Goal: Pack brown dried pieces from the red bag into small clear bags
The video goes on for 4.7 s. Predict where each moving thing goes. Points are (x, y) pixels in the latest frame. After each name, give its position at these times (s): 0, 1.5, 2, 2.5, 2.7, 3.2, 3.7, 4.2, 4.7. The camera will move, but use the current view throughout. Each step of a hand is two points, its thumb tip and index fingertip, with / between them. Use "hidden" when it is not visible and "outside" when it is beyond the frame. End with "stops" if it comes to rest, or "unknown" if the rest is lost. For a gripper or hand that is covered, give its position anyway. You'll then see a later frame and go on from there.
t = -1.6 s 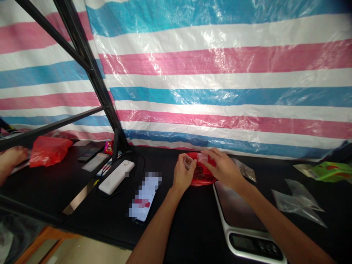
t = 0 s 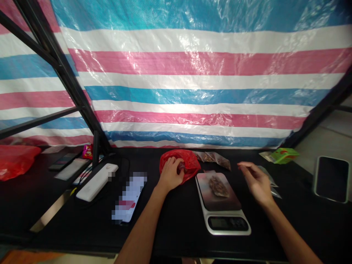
small clear zip bag: (218, 186) (218, 186) (218, 186) (218, 186) (212, 182) (193, 168) (192, 166) (210, 173) (215, 181)
left hand: (182, 169)/(185, 163) (167, 159)/(170, 161) (168, 161)/(172, 161) (171, 162)/(175, 163) stops
right hand: (241, 166)/(238, 166) (200, 163)/(199, 164) (197, 166)/(196, 165) (208, 183)/(210, 167) (208, 180)/(206, 166) (191, 169)/(185, 158) (190, 168)/(186, 160) (204, 174)/(201, 164) (234, 162)/(226, 163)

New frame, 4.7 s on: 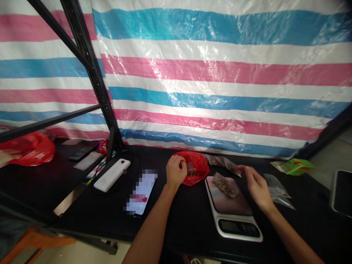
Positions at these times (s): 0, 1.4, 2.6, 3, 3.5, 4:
small clear zip bag: (225, 185) (223, 184) (204, 170) (224, 186) (230, 195) (230, 195)
left hand: (181, 161)/(186, 164) (182, 162)/(187, 164) (180, 161)/(185, 163) (181, 161)/(186, 163) (204, 177)/(209, 178) (210, 180)/(212, 181)
right hand: (246, 167)/(237, 168) (223, 182)/(222, 171) (202, 171)/(196, 163) (220, 186)/(217, 174) (247, 174)/(242, 172) (249, 176)/(244, 175)

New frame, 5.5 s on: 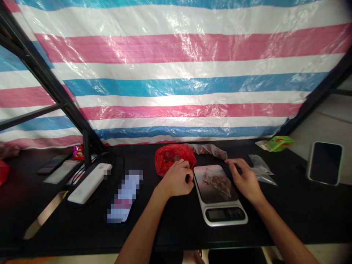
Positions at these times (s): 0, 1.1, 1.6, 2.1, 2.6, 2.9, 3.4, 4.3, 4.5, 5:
small clear zip bag: (218, 183) (218, 183) (217, 182) (203, 170) (194, 167) stops
left hand: (189, 180)/(192, 183) (174, 162)/(175, 164) (185, 167)/(187, 169) (201, 170)/(200, 165) (189, 163)/(193, 163) (188, 164)/(193, 163) (188, 165)/(194, 161) (189, 165)/(193, 165) (191, 165)/(195, 165) (188, 164)/(193, 165)
right hand: (230, 163)/(226, 162) (227, 164)/(223, 164) (205, 168)/(205, 172) (205, 160)/(204, 161) (201, 161)/(200, 155) (201, 161)/(202, 155) (201, 161)/(202, 156) (200, 162)/(199, 153) (200, 162)/(199, 154) (198, 163)/(197, 155)

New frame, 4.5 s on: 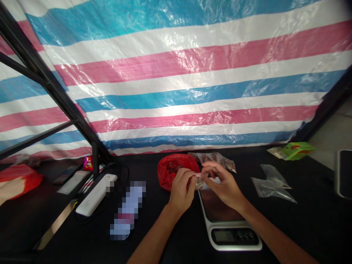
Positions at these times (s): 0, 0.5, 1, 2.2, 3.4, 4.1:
small clear zip bag: (199, 181) (197, 181) (198, 181) (198, 183) (215, 163) (215, 163)
left hand: (194, 178)/(197, 177) (191, 176)/(195, 178) (192, 177)/(197, 178) (197, 180)/(200, 180) (183, 173)/(190, 170) (196, 178)/(197, 170)
right hand: (202, 174)/(202, 165) (201, 176)/(200, 166) (200, 177)/(199, 169) (201, 178)/(201, 170) (240, 165)/(232, 159) (226, 171)/(226, 161)

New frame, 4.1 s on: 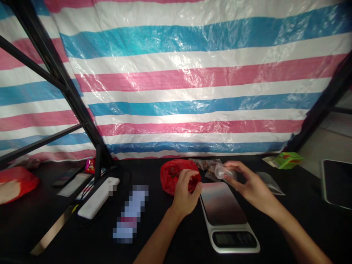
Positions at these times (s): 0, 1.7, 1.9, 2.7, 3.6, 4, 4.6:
red plastic bag: (179, 175) (181, 166) (186, 171) (187, 171) (191, 171) (194, 174) (194, 174)
small clear zip bag: (223, 172) (153, 171) (160, 171) (169, 172) (169, 173) (174, 174) (179, 175)
left hand: (198, 182)/(199, 174) (162, 168)/(153, 167) (167, 169)/(161, 166) (174, 175)/(168, 167) (177, 173)/(170, 166) (175, 174)/(173, 165) (180, 175)/(180, 168)
right hand: (225, 176)/(225, 167) (194, 166)/(198, 168) (202, 174)/(201, 174) (193, 179)/(189, 176) (188, 177)/(186, 176) unknown

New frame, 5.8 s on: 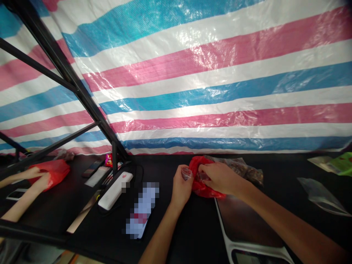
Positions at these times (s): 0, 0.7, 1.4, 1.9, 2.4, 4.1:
red plastic bag: (205, 180) (205, 180) (205, 180) (204, 177) (198, 175) (200, 175)
small clear zip bag: (186, 174) (189, 175) (186, 174) (191, 180) (175, 172) hidden
handful of brown dried pieces: (201, 176) (201, 166) hidden hidden hidden hidden
left hand: (193, 173)/(190, 169) (196, 173)/(191, 167) (191, 170)/(187, 168) (195, 182)/(188, 174) (181, 173)/(176, 169) unknown
right hand: (205, 178)/(202, 176) (202, 169)/(198, 166) (199, 164)/(190, 161) (207, 179)/(202, 177) (209, 176)/(205, 173) (206, 175)/(203, 172)

